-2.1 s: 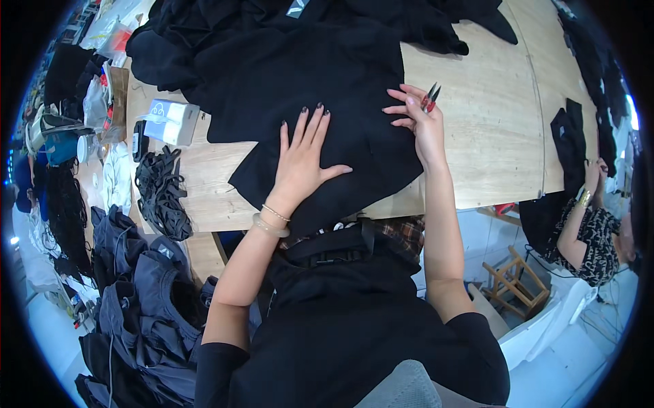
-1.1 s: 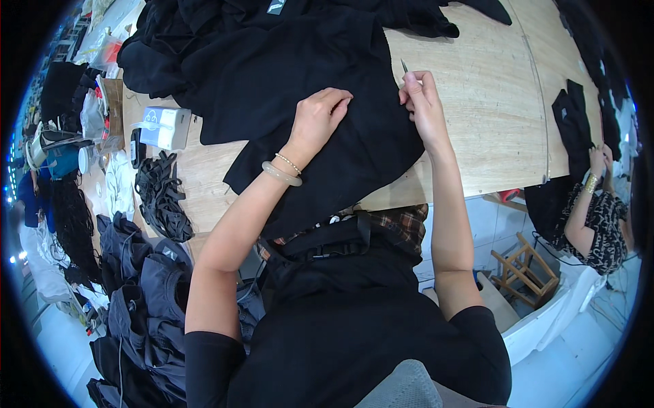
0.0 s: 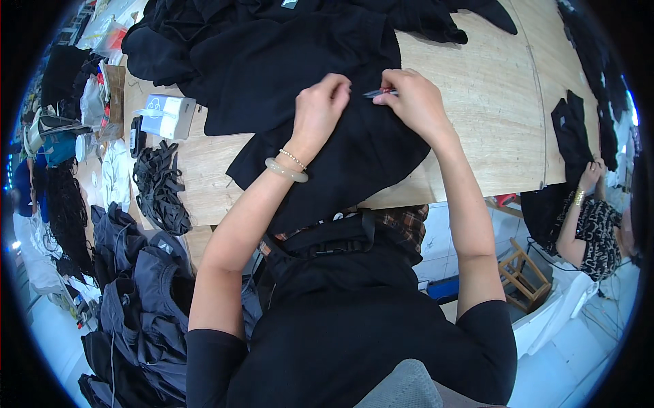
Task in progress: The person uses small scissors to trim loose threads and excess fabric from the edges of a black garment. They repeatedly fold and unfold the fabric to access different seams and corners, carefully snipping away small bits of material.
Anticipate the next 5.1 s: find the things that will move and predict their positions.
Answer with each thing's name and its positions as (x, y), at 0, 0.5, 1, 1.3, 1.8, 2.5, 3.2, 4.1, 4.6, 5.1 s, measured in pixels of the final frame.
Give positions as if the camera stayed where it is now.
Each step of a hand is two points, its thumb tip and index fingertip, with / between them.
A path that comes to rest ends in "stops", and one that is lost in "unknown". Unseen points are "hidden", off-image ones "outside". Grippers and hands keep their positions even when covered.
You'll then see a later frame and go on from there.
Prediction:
black shorts: (307, 107) (310, 109) (310, 109) (310, 109) (314, 118) (314, 115) (315, 116) (315, 118) (318, 120) (320, 121)
small red-handled thread scissors: (382, 93) (409, 86) (393, 68) (397, 65) (446, 152) (404, 168) (414, 160) (415, 161) (415, 157) (418, 156)
left hand: (345, 86)/(345, 81) (324, 87)/(325, 90) (370, 140)/(367, 131) (382, 169)/(379, 164) (385, 170)/(383, 164) (379, 156)/(374, 153) (385, 174)/(387, 152) (380, 170)/(386, 154) (376, 170)/(389, 159) (378, 170)/(386, 162)
right hand: (379, 95)/(388, 87) (411, 81)/(402, 85) (395, 71)/(391, 77) (399, 68)/(393, 74) (436, 153)/(440, 144) (401, 173)/(408, 167) (420, 159)/(420, 166) (407, 163)/(407, 173) (398, 167)/(413, 176) (400, 164)/(417, 175)

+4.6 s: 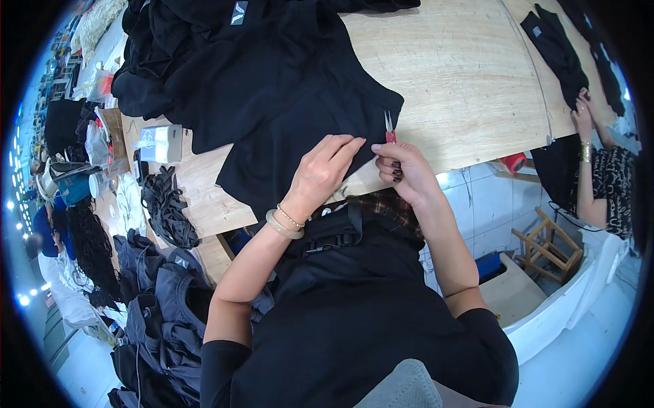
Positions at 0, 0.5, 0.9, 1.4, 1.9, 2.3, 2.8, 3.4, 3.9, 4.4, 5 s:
black shorts: (286, 118) (287, 119) (287, 118) (287, 118) (286, 119) (286, 116) (283, 114) (286, 114) (276, 106) stops
small red-handled thread scissors: (390, 133) (393, 131) (392, 131) (390, 129) (393, 134) (376, 137) (442, 89) (410, 79) (374, 53) (385, 62) (380, 61)
left hand: (351, 154)/(359, 140) (352, 154)/(356, 144) (352, 152)/(357, 140) (352, 152)/(354, 145) (351, 150)/(352, 144) (353, 151)/(354, 145) (251, 156)/(261, 156) (203, 209)/(211, 208) (195, 178)/(195, 181) (342, 95)/(334, 76) (324, 81)/(322, 84)
right hand: (375, 147)/(393, 152) (375, 143)/(396, 151) (373, 142)/(394, 150) (371, 139)/(387, 147) (394, 139)/(397, 130) (377, 142)/(384, 132) (420, 100)/(428, 94) (394, 88)/(394, 81) (355, 58)/(361, 60) (367, 69)/(365, 69) (362, 68)/(359, 73)

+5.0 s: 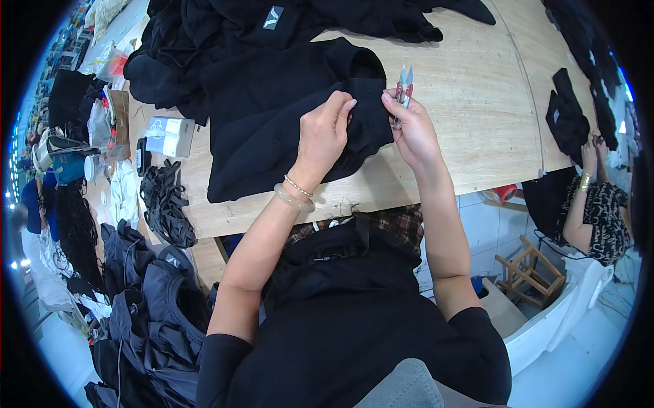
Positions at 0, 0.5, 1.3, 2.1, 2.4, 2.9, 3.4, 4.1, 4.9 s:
small red-handled thread scissors: (404, 90) (387, 99) (384, 88) (401, 111) (386, 104) (371, 106) (367, 108) (385, 93) (424, 112)
left hand: (352, 101)/(349, 104) (350, 99)/(344, 104) (340, 97)/(341, 105) (345, 122)/(344, 122) (336, 115)/(337, 120) (334, 113)/(335, 117) (333, 113)/(334, 118) (303, 109)/(307, 116) (222, 140)/(211, 118)
right hand: (386, 94)/(382, 98) (387, 102)/(393, 95) (393, 90)/(395, 86) (384, 115)/(381, 117) (378, 112)/(390, 104) (362, 121)/(382, 102) (354, 120)/(375, 104) (382, 99)/(394, 95) (395, 115)/(398, 116)

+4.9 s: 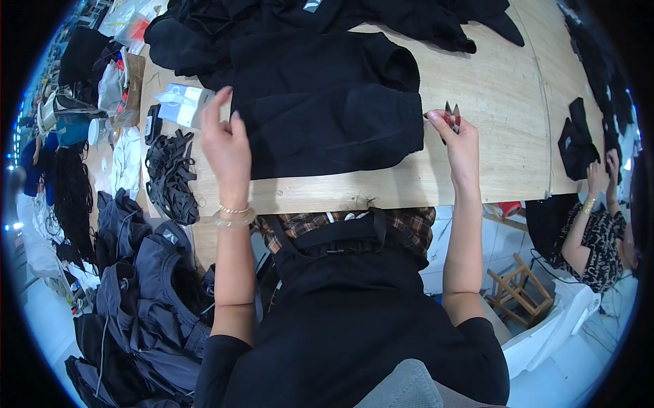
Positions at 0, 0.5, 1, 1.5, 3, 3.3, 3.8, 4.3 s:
black shorts: (325, 107) (315, 101) (315, 100) (324, 116) (326, 117) (325, 117) (309, 127) (309, 127)
small red-handled thread scissors: (453, 118) (413, 78) (419, 112) (432, 102) (419, 147) (417, 146) (473, 118) (467, 120)
left hand: (246, 115)/(238, 90) (308, 144)/(302, 108) (375, 148)/(372, 119) (391, 139)/(395, 125) (385, 125)/(381, 128) (385, 126)/(380, 128) outside unknown
right hand: (426, 116)/(426, 118) (398, 80)/(402, 86) (407, 111)/(408, 120) (408, 109)/(412, 122) (409, 153)/(429, 154) (408, 152)/(426, 151) (473, 126)/(472, 136) (471, 127)/(467, 136)

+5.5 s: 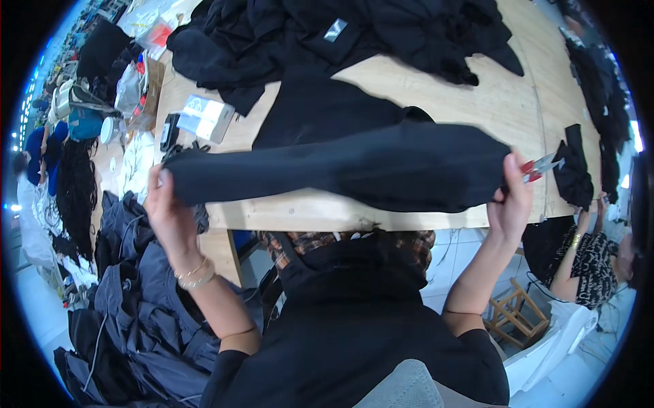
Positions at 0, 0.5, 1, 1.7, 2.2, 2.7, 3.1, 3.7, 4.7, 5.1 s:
black shorts: (342, 153) (333, 133) (332, 140) (359, 133) (344, 131) (336, 131) (333, 128) (330, 129) stops
small red-handled thread scissors: (538, 168) (486, 100) (478, 99) (478, 47) (391, 150) (390, 153) (374, 171) (374, 154) (352, 149) (352, 151)
left hand: (172, 169)/(175, 160) (189, 141)/(195, 137) (239, 135)/(240, 118) (309, 158)/(306, 162) (339, 161)/(320, 116) (295, 134)/(319, 132) (311, 138)/(327, 138) (301, 138)/(316, 138) (289, 133)/(307, 127) (290, 137)/(307, 131)
right hand: (496, 155)/(495, 152) (463, 91)/(460, 97) (459, 91)/(453, 90) (433, 55)/(440, 59) (355, 162)/(354, 157) (350, 164)/(361, 158) (343, 153)/(341, 140) (370, 162)/(364, 183) (349, 160)/(343, 176) (351, 160)/(344, 182)

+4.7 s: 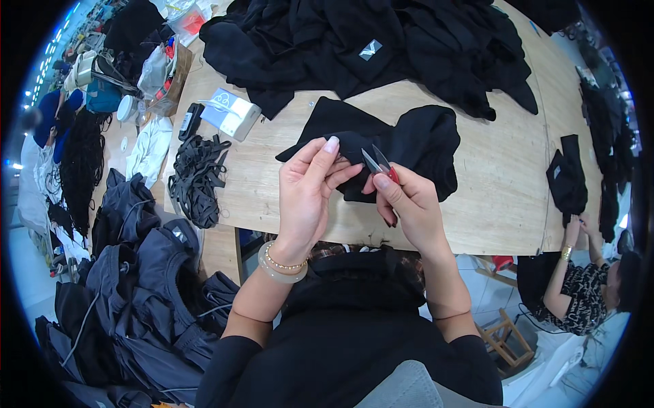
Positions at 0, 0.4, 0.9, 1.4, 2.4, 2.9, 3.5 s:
black shorts: (370, 145) (370, 145) (370, 144) (369, 147) (374, 156) (368, 158) (369, 158)
small red-handled thread scissors: (382, 167) (382, 169) (375, 168) (400, 152) (386, 125) (371, 134) (369, 137)
left hand: (328, 143)/(345, 141) (328, 147)/(344, 144) (330, 143)/(345, 142) (329, 144)/(340, 150) (333, 139)/(337, 133) (332, 135)/(338, 131) (332, 133)/(338, 128)
right hand: (379, 177)/(370, 191) (381, 177)/(371, 196) (377, 175)/(367, 192) (367, 168)/(370, 136) (376, 137)/(385, 123) (363, 150)/(373, 131) (360, 151)/(371, 132)

